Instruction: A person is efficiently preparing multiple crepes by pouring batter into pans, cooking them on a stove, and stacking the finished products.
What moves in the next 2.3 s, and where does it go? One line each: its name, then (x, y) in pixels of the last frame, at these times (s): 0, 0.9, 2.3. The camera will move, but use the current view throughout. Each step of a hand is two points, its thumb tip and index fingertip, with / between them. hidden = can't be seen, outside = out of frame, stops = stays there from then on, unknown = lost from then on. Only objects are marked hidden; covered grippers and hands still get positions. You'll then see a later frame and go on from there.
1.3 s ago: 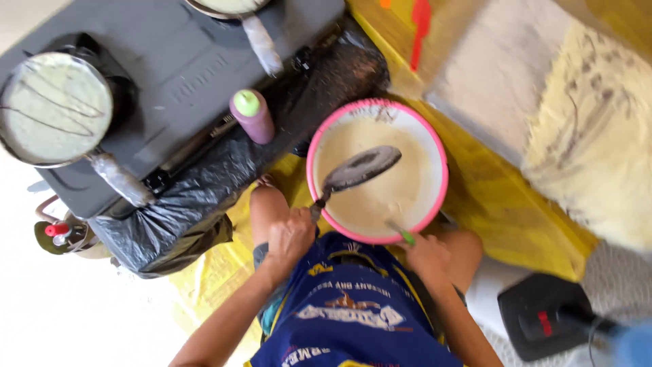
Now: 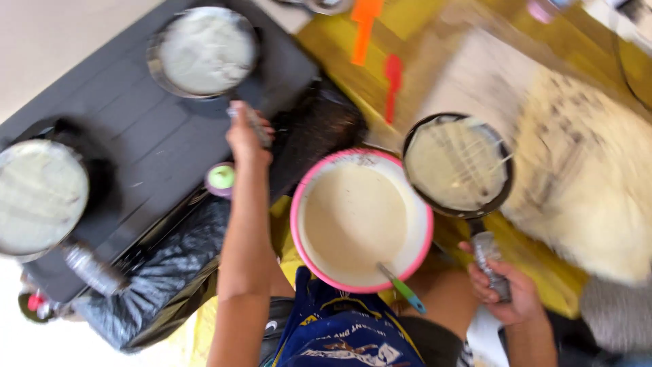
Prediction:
frying pan with foil-wrapped handle: (458, 166) (591, 179) (213, 207)
left hand: (239, 103)/(258, 114) (251, 158)/(261, 146) (297, 331)/(271, 296)
right hand: (489, 265)/(463, 249) (593, 274)/(616, 248) (305, 275)/(300, 290)

